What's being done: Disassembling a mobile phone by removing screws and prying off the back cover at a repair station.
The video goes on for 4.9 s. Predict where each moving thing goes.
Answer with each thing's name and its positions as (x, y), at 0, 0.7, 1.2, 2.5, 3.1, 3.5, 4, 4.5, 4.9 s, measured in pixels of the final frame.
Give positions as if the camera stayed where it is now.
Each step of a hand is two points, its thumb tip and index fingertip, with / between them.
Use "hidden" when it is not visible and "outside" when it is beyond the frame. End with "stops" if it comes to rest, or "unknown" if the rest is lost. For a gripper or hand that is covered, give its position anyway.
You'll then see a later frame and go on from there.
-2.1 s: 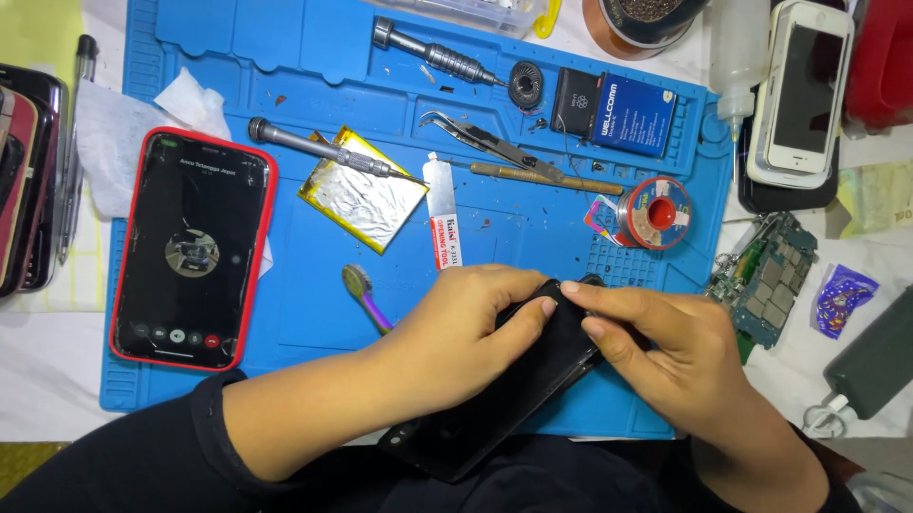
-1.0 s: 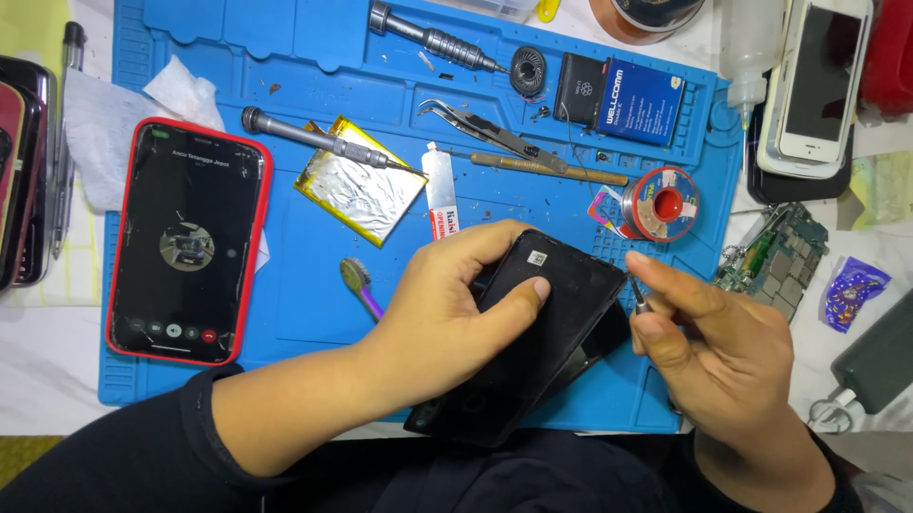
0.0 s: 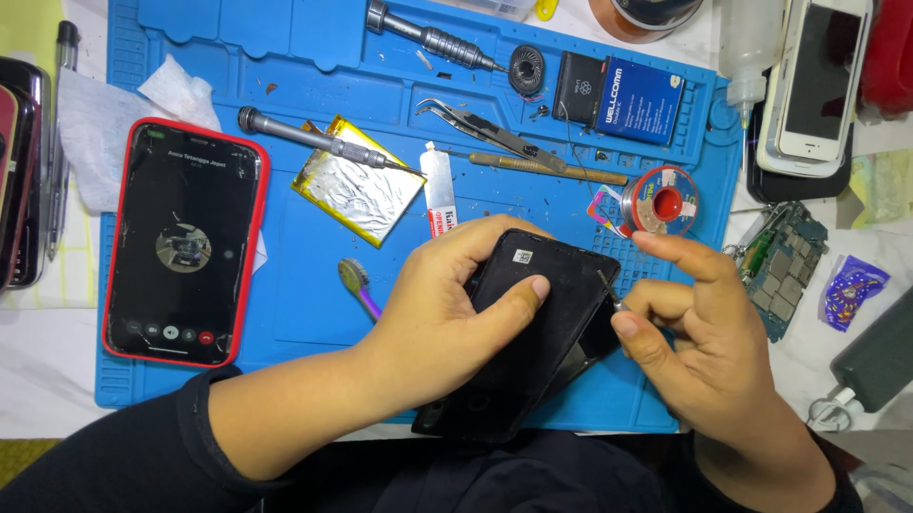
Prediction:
black phone back cover: (519, 339) (509, 338) (514, 334) (553, 388) (596, 407) (566, 439) (636, 384) (516, 161) (504, 175)
thin black-handled screwdriver: (618, 302) (599, 319) (600, 324) (646, 355) (688, 371) (643, 391) (860, 259) (655, 292) (618, 317)
left hand: (542, 280)/(553, 263) (529, 270)/(542, 250) (528, 263)/(543, 240) (553, 307)/(532, 315) (549, 306)/(548, 313) (564, 324)/(520, 390) (556, 334)/(581, 319) (519, 267)/(513, 182) (528, 275)/(535, 232)
right hand: (624, 316)/(643, 240) (603, 329)/(609, 232) (609, 336)/(612, 242) (599, 361)/(635, 373) (644, 378)/(662, 391) (604, 412)/(632, 425) outside/(827, 226) (655, 299)/(636, 243) (622, 321)/(595, 244)

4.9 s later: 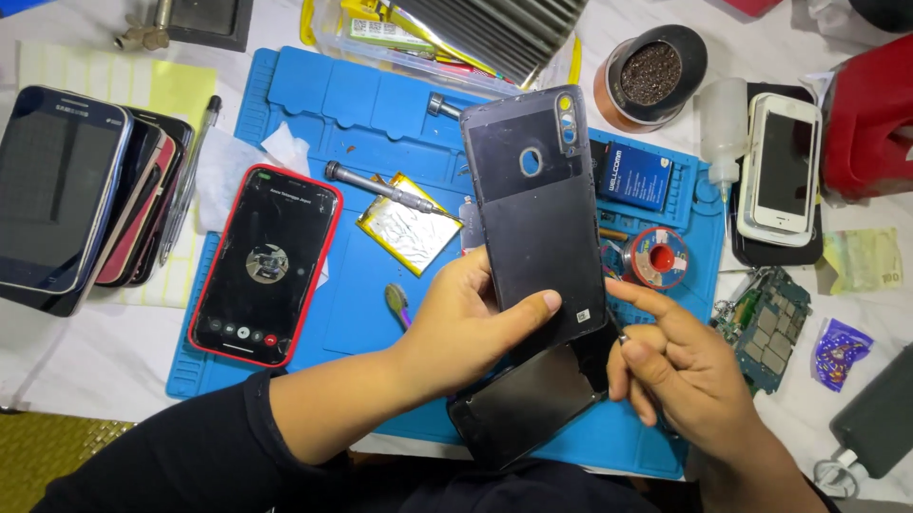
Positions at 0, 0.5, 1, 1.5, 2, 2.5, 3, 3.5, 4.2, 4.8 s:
black phone back cover: (536, 221) (523, 243) (518, 267) (556, 326) (570, 336) (558, 352) (552, 393) (548, 394) (519, 384) (528, 356)
thin black-handled screwdriver: (625, 342) (617, 335) (620, 332) (651, 351) (636, 325) (621, 330) (620, 326) (616, 329) (628, 356) (690, 291)
left hand: (552, 297)/(558, 266) (550, 311)/(557, 300) (543, 296)/(551, 285) (562, 324)/(564, 334) (570, 345)/(570, 343) (563, 311)/(550, 333) (564, 329)/(576, 340) (562, 339)/(600, 307) (538, 276)/(574, 357) (535, 273)/(591, 318)
right hand: (628, 343)/(605, 282) (618, 340)/(598, 296) (622, 338)/(602, 301) (652, 321)/(612, 273) (643, 330)/(622, 289) (630, 339)/(603, 302) (626, 333)/(601, 281) (623, 335)/(598, 286) (627, 320)/(605, 275) (697, 296)/(688, 240)

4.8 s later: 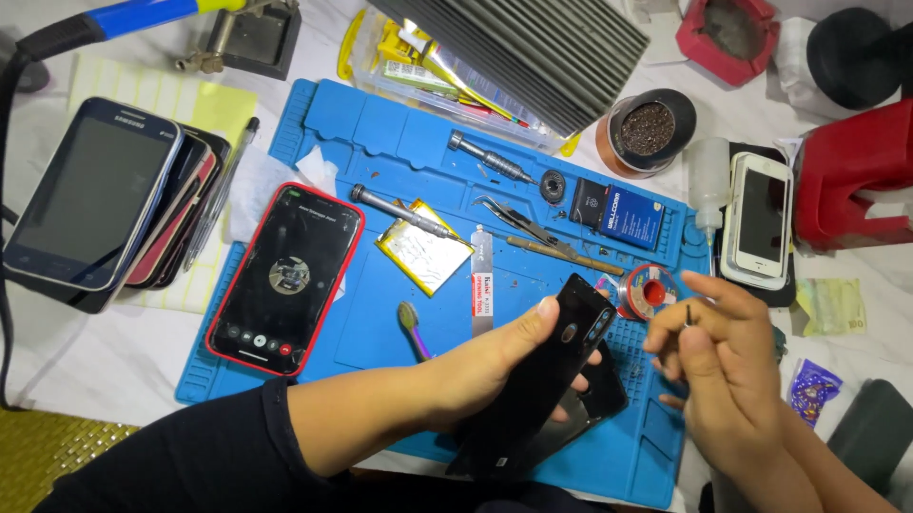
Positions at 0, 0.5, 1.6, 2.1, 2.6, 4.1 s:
black phone back cover: (539, 379) (532, 378) (537, 382) (527, 383) (523, 378) (517, 361)
thin black-handled screwdriver: (689, 325) (623, 315) (669, 390) (659, 399) (651, 408) (837, 336)
left hand: (550, 301)/(596, 346) (544, 294)/(596, 337) (559, 305)/(599, 372) (564, 305)/(595, 372) (569, 305)/(575, 373) (548, 295)/(584, 333)
right hand: (695, 330)/(688, 279) (624, 321)/(617, 285) (630, 357)/(615, 324) (623, 360)/(614, 328) (621, 355)/(613, 325) (826, 333)/(858, 298)

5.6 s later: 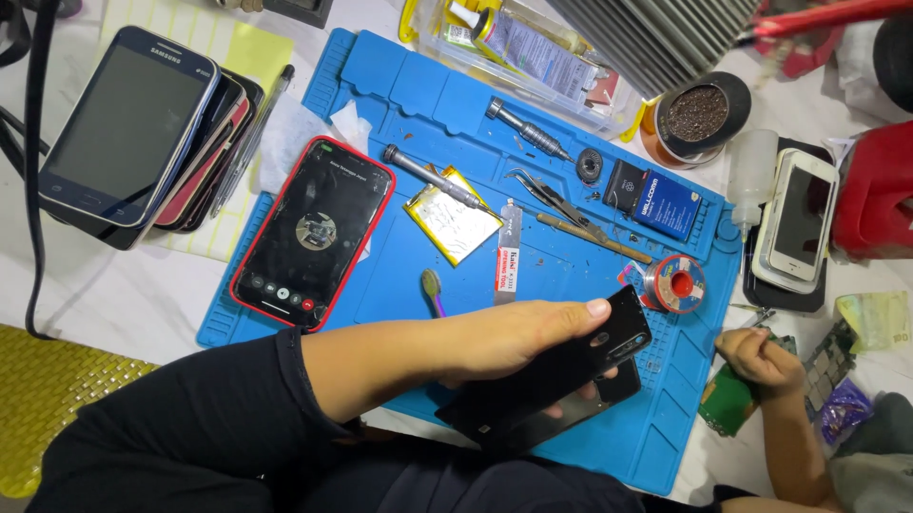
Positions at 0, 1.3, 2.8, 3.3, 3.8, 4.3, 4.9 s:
black phone back cover: (549, 370) (554, 371) (551, 370) (552, 398) (544, 433) (542, 428) (556, 362)
thin black-handled screwdriver: hidden hidden hidden (712, 326) (658, 200) (600, 63) (716, 291)
thin black cable with connectors: hidden hidden (451, 209) (451, 209) (446, 213) (584, 77) hidden
left hand: (607, 306)/(618, 358) (592, 305)/(609, 358) (597, 311)/(610, 359) (607, 348)/(622, 395) (609, 399)/(606, 439) (605, 395)/(620, 429) (576, 282)/(630, 345)

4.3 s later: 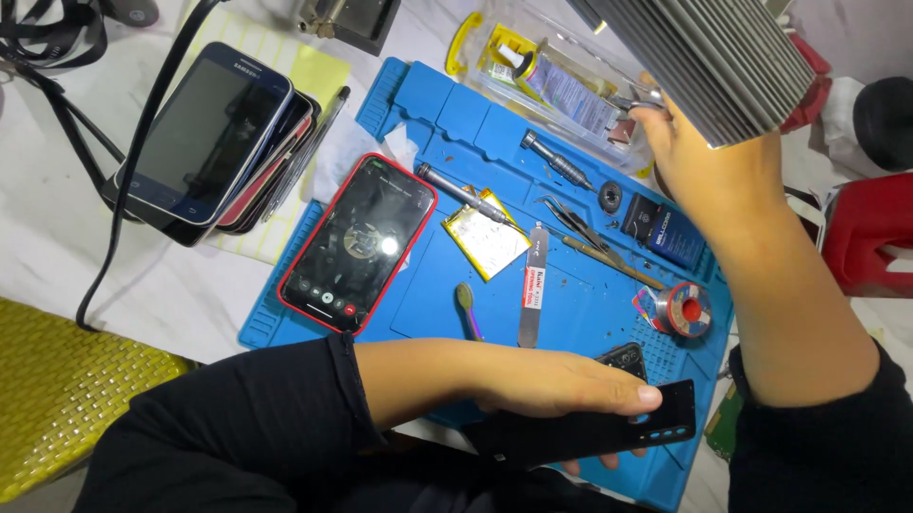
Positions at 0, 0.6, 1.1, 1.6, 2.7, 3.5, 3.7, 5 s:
black phone back cover: (588, 430) (599, 369) (604, 366) (598, 363) (613, 369) (632, 369) (625, 369) (596, 398)
thin black-handled screwdriver: (645, 103) (749, 309) (703, 338) (704, 340) (705, 349) (692, 357) (678, 356) (701, 332)
thin black cable with connectors: (622, 114) hidden hidden hidden hidden hidden hidden (597, 97)
left hand: (658, 397)/(657, 435) (624, 294)/(665, 356) (608, 293)/(658, 351) (601, 293)/(650, 355) (631, 309)/(663, 353) (660, 326)/(661, 375) (655, 326)/(650, 377) (640, 362)/(655, 310)
right hand: (639, 112)/(654, 89) (753, 315)/(751, 269) (711, 348)/(680, 305) (706, 356)/(679, 307) (717, 360)/(684, 321) (702, 361)/(679, 349) (690, 359)/(673, 347) (700, 354)/(703, 303)

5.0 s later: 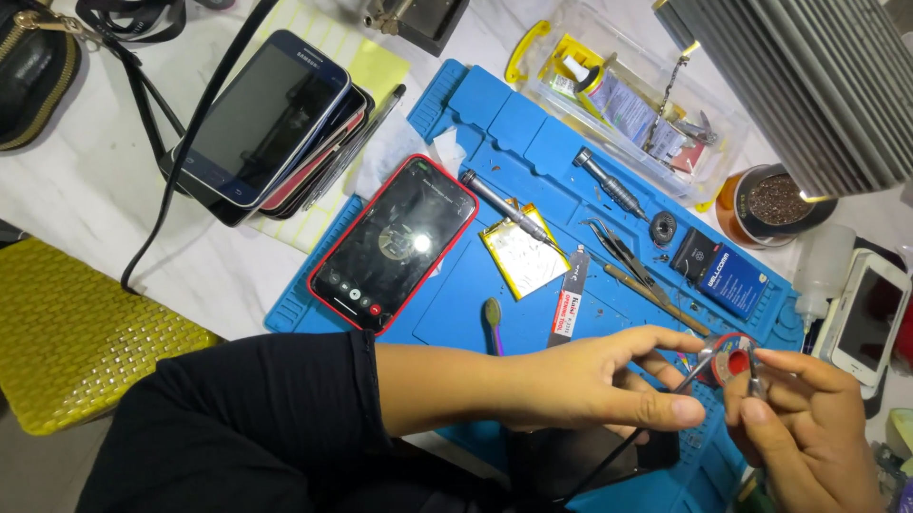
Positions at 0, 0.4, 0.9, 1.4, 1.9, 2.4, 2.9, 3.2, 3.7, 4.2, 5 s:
black phone back cover: (628, 439) (614, 416) (607, 405) (610, 412) (628, 411) (661, 419) (678, 425) (681, 427) (677, 427) (633, 421) (627, 383)
thin black-handled screwdriver: (753, 385) (724, 387) (718, 395) (733, 398) (713, 383) (705, 386) (703, 390) (698, 393) (704, 385) (715, 383) (719, 389)
left hand: (686, 410)/(705, 354) (674, 373)/(686, 381) (655, 324)/(681, 391) (652, 333)/(674, 407) (668, 342)/(693, 356) (700, 367)/(712, 376) (707, 400)/(726, 350) (719, 419)/(713, 339) (707, 402)/(722, 370) (657, 348)/(689, 358) (620, 301)/(701, 325)
right hand: (749, 409)/(759, 354) (731, 409)/(725, 360) (721, 420)/(721, 365) (743, 416)/(737, 359) (712, 404)/(713, 340) (705, 405)/(710, 348) (697, 406)/(705, 352) (695, 411)/(693, 355) (701, 397)/(696, 348) (714, 401)/(716, 342) (703, 385)/(713, 346)

